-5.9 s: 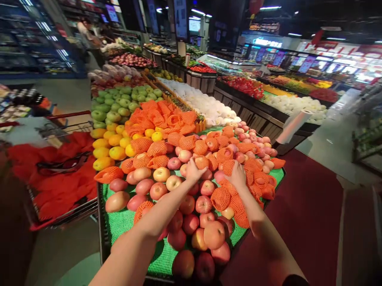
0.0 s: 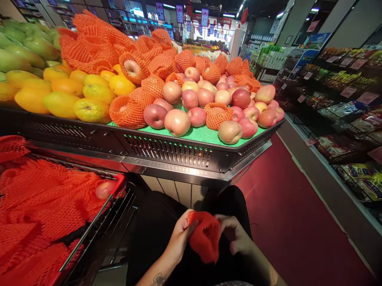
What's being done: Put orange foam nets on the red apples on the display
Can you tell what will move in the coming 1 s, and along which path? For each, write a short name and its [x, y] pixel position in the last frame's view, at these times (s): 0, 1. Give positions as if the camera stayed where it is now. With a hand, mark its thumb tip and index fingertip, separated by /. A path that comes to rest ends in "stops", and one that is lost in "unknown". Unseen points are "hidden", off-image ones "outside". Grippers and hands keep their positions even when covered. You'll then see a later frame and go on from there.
orange foam net: [205, 235] [213, 100]
left hand: [198, 219]/[199, 221] [188, 136]/[182, 114]
right hand: [225, 240]/[216, 235] [201, 74]/[217, 82]

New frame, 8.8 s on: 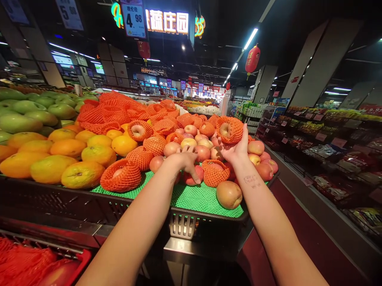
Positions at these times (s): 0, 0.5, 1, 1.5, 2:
large pale red apple: [230, 130] [220, 142] [207, 156] [201, 186] [202, 191]
orange foam net: [232, 130] [221, 142] [208, 156] [201, 188] [202, 192]
small red apple: [194, 175] [198, 169] [185, 134] [179, 129] [181, 129]
left hand: [198, 185]/[198, 167] [193, 182]/[198, 167] [192, 144]/[180, 132] [190, 138]/[173, 122] [191, 138]/[176, 121]

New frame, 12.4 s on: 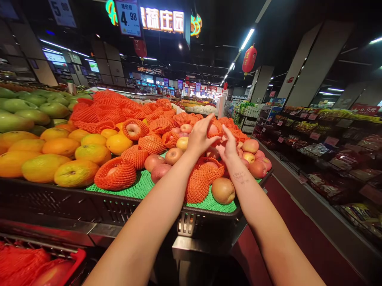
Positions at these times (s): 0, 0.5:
small red apple: [214, 131] [195, 130]
orange foam net: [215, 130] [196, 129]
left hand: [217, 137]/[215, 114] [193, 121]/[184, 124]

